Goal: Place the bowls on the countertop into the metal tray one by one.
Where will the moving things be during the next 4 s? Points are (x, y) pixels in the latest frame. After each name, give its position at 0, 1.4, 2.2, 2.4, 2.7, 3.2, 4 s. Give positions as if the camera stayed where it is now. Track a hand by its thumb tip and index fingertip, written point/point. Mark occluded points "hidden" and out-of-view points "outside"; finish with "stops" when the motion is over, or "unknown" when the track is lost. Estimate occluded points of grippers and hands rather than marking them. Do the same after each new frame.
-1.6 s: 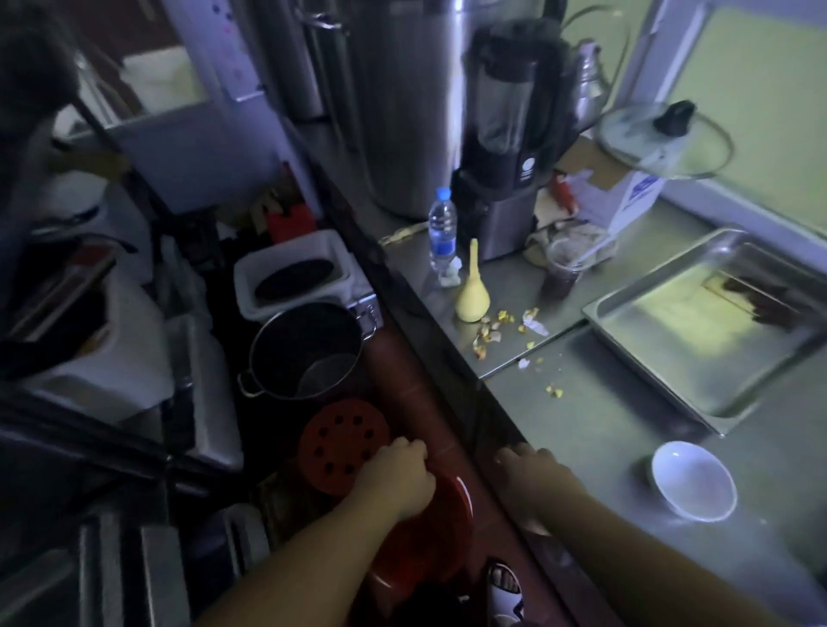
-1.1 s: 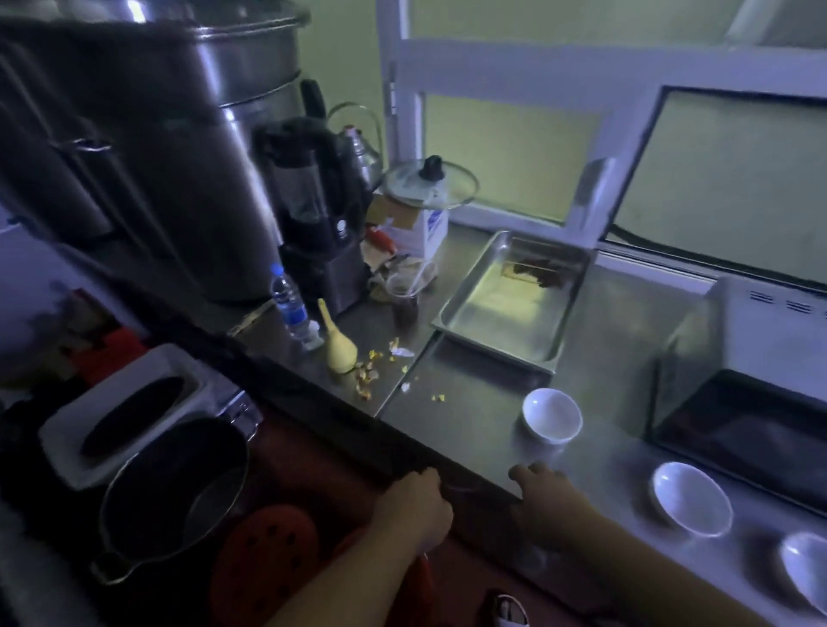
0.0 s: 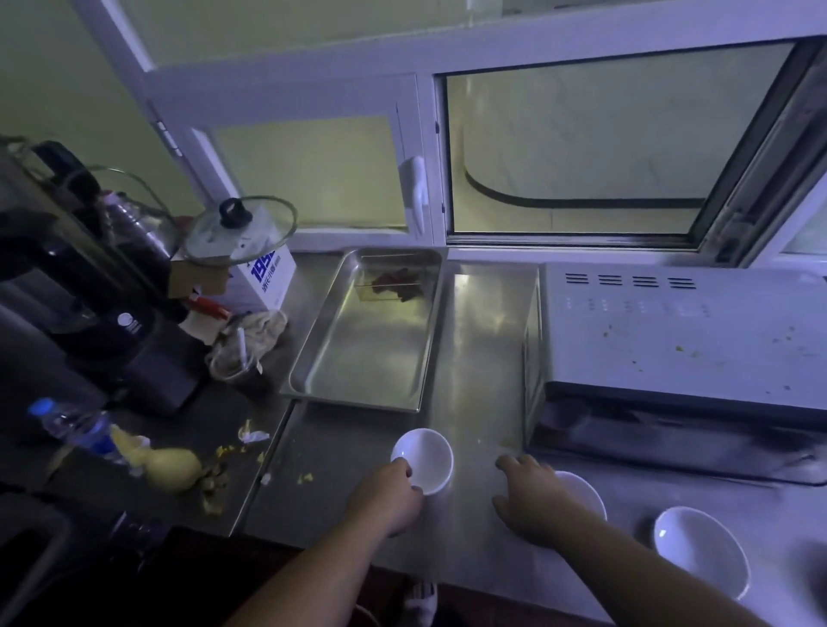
white ceramic bowl: (423, 462) (423, 461) (395, 383) (366, 366) (344, 363) (335, 371) (330, 372)
left hand: (412, 486)/(413, 467) (400, 457)/(406, 460) (367, 383)/(377, 378) (339, 368)/(345, 364) (320, 361)/(327, 368) (312, 371)/(315, 369) (390, 391)/(391, 378)
right hand: (497, 496)/(500, 465) (438, 469)/(451, 458) (412, 378)/(416, 378) (381, 362)/(384, 367) (353, 356)/(360, 362) (339, 373)/(343, 379) (415, 399)/(424, 391)

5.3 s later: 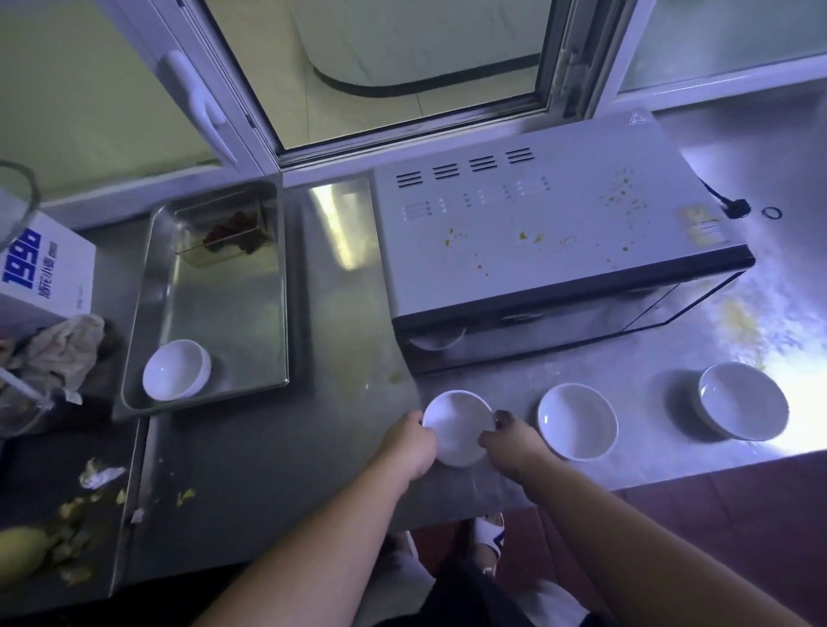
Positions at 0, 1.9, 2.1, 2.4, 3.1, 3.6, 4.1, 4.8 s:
white ceramic bowl: (457, 428) (232, 351) (237, 353) stops
white ceramic bowl: (578, 421) (578, 421) (578, 421) (578, 421) (578, 421) (578, 421) (574, 420) (539, 423)
right hand: (487, 437)/(489, 420) (233, 349)/(255, 346) (230, 354)/(254, 348) (225, 356)/(243, 346) (392, 405)/(407, 378) (554, 419)/(556, 397) (614, 436)/(619, 413) (578, 437)/(565, 421)

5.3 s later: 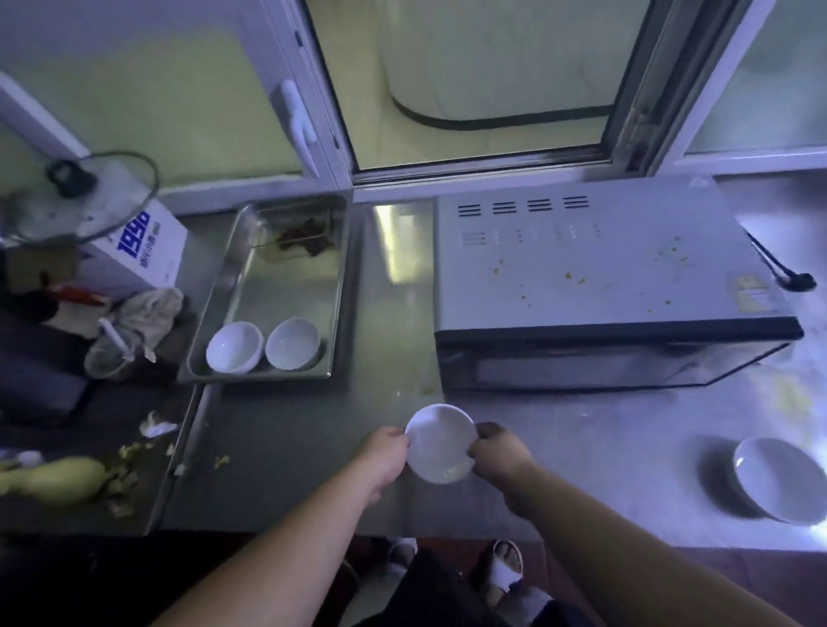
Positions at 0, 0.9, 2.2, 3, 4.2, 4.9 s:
white ceramic bowl: (441, 443) (268, 348) (238, 345) (232, 343) stops
left hand: (401, 445)/(413, 441) (223, 352)/(235, 345) (200, 348)/(207, 351) (403, 423)/(412, 410) (809, 537)/(802, 520) (758, 436)/(742, 424)
right hand: (476, 456)/(465, 443) (264, 336)/(276, 330) (226, 342)/(244, 341) (463, 461)/(484, 432) outside outside

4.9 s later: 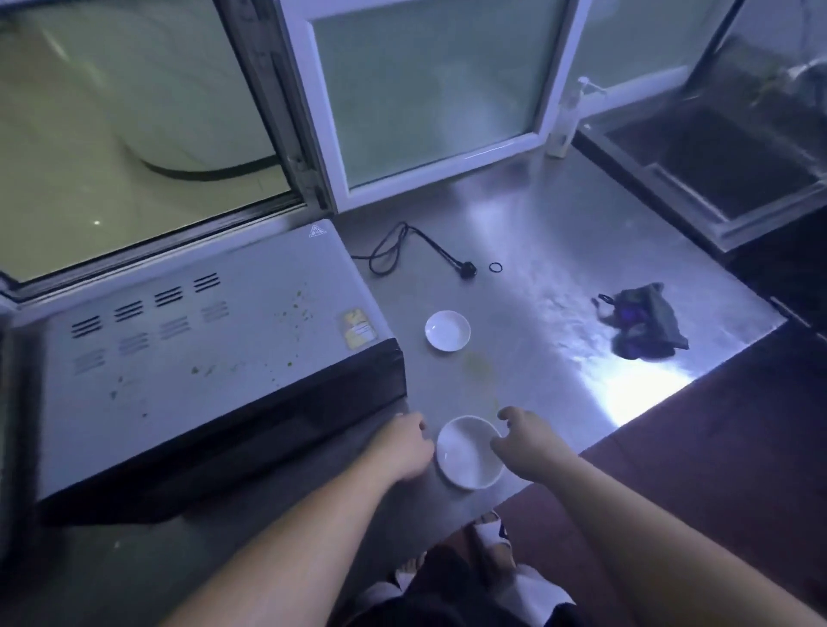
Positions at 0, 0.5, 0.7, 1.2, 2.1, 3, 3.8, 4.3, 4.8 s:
white ceramic bowl: (470, 451) (473, 451) (470, 454) (454, 458) outside outside outside outside outside
left hand: (425, 436)/(424, 424) (444, 453)/(443, 451) (446, 461)/(448, 466) (427, 468)/(439, 470) outside outside outside outside outside
right hand: (496, 437)/(502, 411) (494, 431)/(492, 418) (494, 442)/(488, 428) (475, 441)/(463, 438) outside outside outside outside outside

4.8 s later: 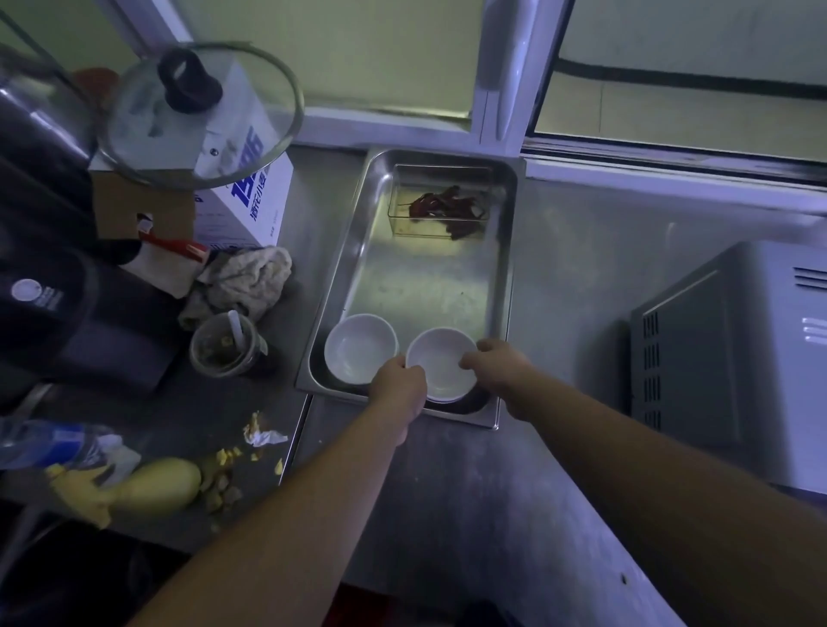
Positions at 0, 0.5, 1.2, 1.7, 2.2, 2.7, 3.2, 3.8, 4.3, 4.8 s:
left hand: (414, 376)/(423, 364) (423, 384)/(412, 363) (655, 582)/(647, 557) outside outside outside outside outside outside outside
right hand: (461, 363)/(466, 369) (500, 405)/(508, 378) outside/(759, 601) outside outside outside outside outside outside outside

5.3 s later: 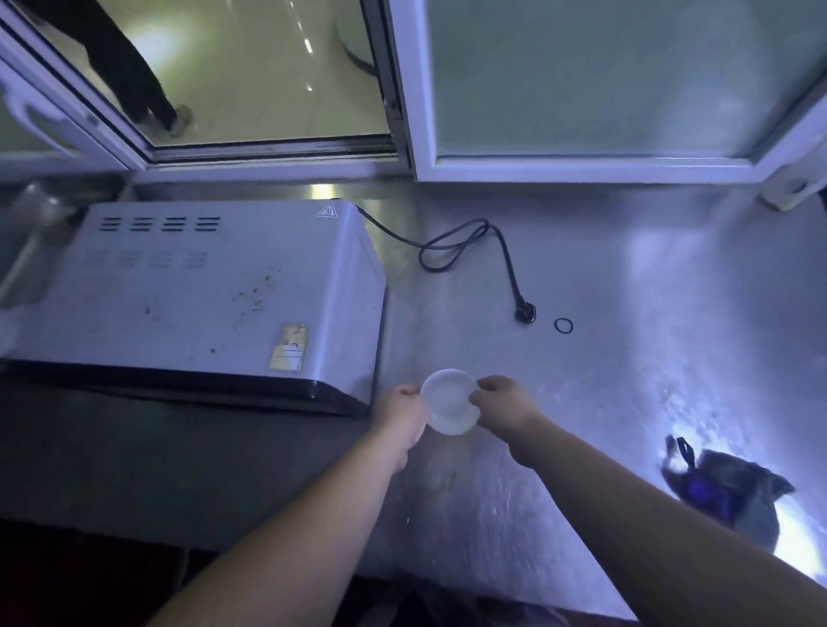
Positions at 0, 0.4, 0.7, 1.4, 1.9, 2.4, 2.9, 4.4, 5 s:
small shallow white bowl: (450, 401) (378, 457) (257, 518) outside outside outside outside (47, 287) (1, 283)
left hand: (426, 403)/(436, 403) (343, 471)/(359, 462) (214, 542)/(227, 529) outside outside outside outside (37, 287)/(52, 298) outside/(23, 300)
right hand: (476, 399)/(469, 395) (401, 450)/(394, 449) (275, 509)/(279, 501) outside outside outside outside (32, 286)/(76, 286) outside/(33, 306)

